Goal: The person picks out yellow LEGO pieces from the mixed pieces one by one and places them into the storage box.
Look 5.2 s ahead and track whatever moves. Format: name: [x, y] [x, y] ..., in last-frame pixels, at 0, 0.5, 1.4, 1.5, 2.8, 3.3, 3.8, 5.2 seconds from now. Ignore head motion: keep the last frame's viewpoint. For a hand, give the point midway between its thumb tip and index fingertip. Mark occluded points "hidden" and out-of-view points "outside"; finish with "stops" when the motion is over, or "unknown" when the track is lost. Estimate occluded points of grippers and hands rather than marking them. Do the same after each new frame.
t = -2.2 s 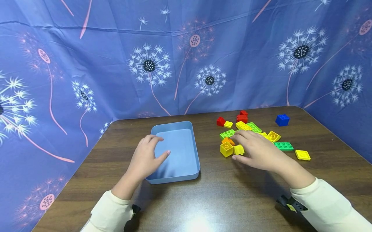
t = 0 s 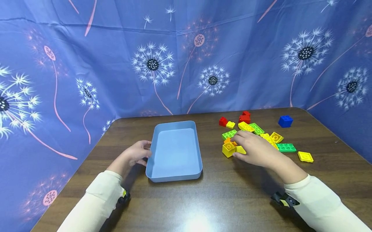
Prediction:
yellow cube brick: [229, 150] [229, 150] [227, 151] [227, 151] [217, 141] [202, 135] [185, 135] [174, 143]
right hand: [237, 150] [238, 150] [230, 151] [230, 152] [220, 143] [203, 137] [184, 135] [179, 141]

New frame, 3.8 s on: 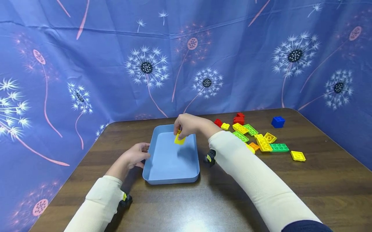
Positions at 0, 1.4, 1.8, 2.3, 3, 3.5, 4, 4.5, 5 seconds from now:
yellow cube brick: [180, 138] [169, 146] stops
right hand: [180, 138] [174, 144] [179, 141] [187, 138] [201, 136] [209, 138] [222, 141] [234, 141] [241, 147]

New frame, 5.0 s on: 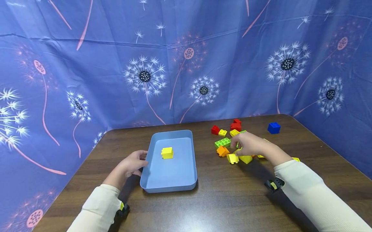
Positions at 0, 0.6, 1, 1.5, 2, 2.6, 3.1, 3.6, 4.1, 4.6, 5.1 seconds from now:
small yellow brick: [233, 159] [231, 159] [231, 159] [228, 160] [226, 158] [213, 151] [191, 148] [172, 152] [163, 163] [160, 167] [161, 171]
right hand: [238, 153] [234, 160] [235, 160] [232, 162] [229, 160] [216, 154] [193, 151] [174, 156] [165, 166] [162, 170] [160, 170]

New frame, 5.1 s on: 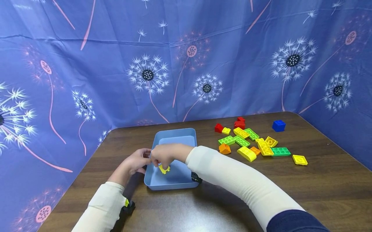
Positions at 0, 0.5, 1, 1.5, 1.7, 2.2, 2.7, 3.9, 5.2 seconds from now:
long curved yellow brick: [246, 154] [246, 154] [246, 154] [246, 154] [246, 154] [246, 154] [246, 154] [242, 155] [229, 151]
right hand: [164, 168] [170, 167] [184, 164] [199, 159] [205, 158] [220, 156] [239, 152] [243, 155] [229, 151]

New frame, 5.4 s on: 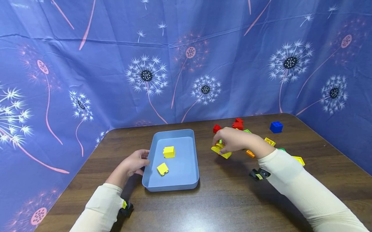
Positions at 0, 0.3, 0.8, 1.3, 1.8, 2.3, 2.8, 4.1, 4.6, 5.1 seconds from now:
long curved yellow brick: [221, 151] [212, 148] [196, 141] [183, 137] [182, 144] [184, 147] stops
right hand: [221, 152] [211, 149] [195, 142] [182, 136] [180, 142] [183, 143] [184, 139] [210, 140] [225, 131] [227, 130]

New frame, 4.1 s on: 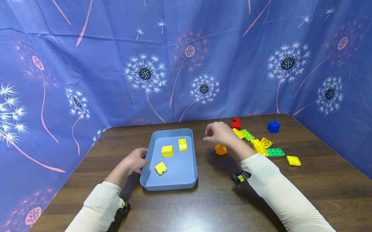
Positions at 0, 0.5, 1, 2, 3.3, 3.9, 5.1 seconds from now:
small flat yellow square brick: [223, 131] [223, 131] [223, 131] [221, 132] [214, 131] [198, 142] [166, 149]
right hand: [209, 139] [224, 131] [225, 129] [226, 134] [218, 133] [202, 145] [170, 151]

